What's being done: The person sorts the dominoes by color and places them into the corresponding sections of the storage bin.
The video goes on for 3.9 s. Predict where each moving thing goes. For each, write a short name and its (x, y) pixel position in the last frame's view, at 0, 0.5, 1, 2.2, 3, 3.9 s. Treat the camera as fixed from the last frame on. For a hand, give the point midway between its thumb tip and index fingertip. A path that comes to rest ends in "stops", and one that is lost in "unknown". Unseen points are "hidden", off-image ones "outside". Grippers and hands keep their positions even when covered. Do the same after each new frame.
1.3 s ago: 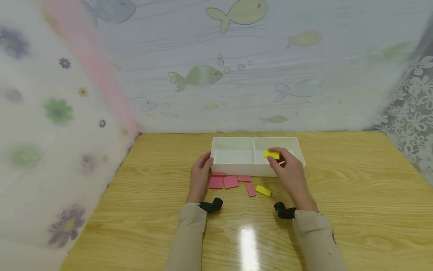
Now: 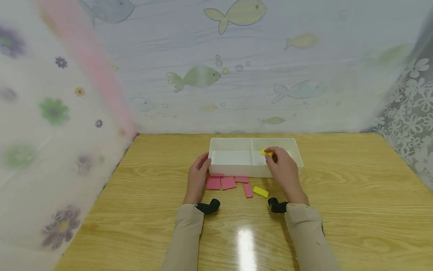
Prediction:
yellow domino: (267, 153) (256, 163) stops
right hand: (264, 153) (261, 159) (260, 159) (259, 160) (255, 185) (258, 193)

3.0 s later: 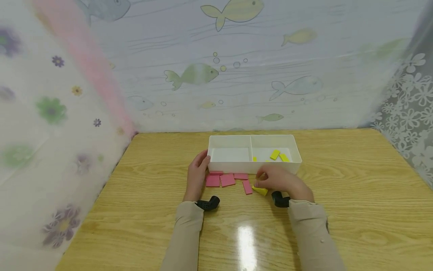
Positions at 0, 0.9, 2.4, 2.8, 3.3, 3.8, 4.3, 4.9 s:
yellow domino: (260, 190) (258, 187) (258, 158) (262, 153) (264, 151) (265, 150) stops
right hand: (254, 182) (257, 189) (254, 159) (260, 153) (262, 151) stops

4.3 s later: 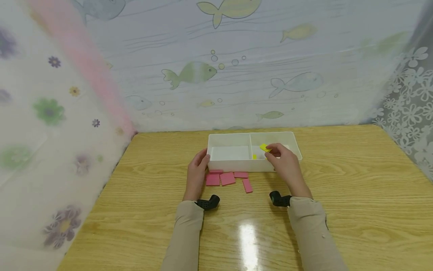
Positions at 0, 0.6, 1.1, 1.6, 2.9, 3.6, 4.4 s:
right hand: (264, 151) (264, 150) (263, 151) (264, 150) (294, 136) (295, 144) (293, 146)

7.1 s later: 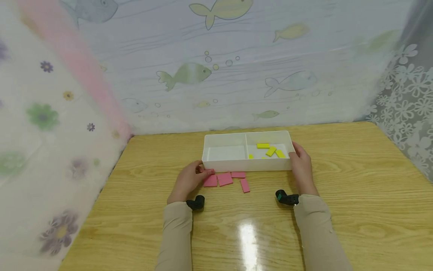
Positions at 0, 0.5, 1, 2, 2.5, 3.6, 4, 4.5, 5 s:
pink domino: (209, 172) (207, 172) (205, 171) (203, 161) (207, 161) (214, 160) (216, 160) (218, 159) (221, 159)
left hand: (208, 171) (206, 173) (204, 171) (200, 158) (202, 160) (210, 159) (212, 159) (215, 159) (217, 159)

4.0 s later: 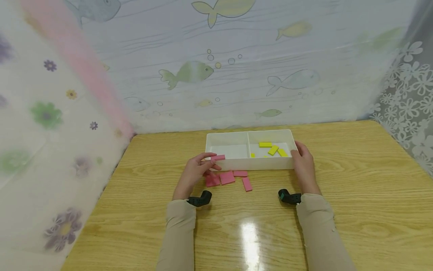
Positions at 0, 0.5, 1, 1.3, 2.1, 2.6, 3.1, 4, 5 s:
pink domino: (218, 158) (221, 158) (224, 157) (225, 157) (230, 155) (233, 154) (236, 155) (236, 157) hidden
left hand: (214, 158) (217, 157) (220, 157) (221, 157) (226, 155) (229, 155) (231, 155) (233, 157) (235, 157)

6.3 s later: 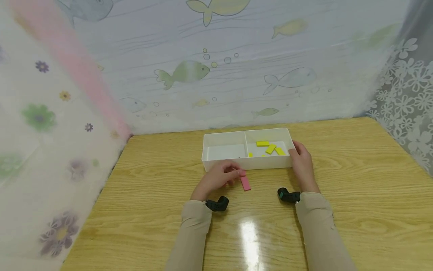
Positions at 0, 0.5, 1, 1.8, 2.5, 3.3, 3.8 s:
left hand: (240, 173) (240, 174) (244, 178) (248, 187) (246, 186) (248, 188) (247, 184)

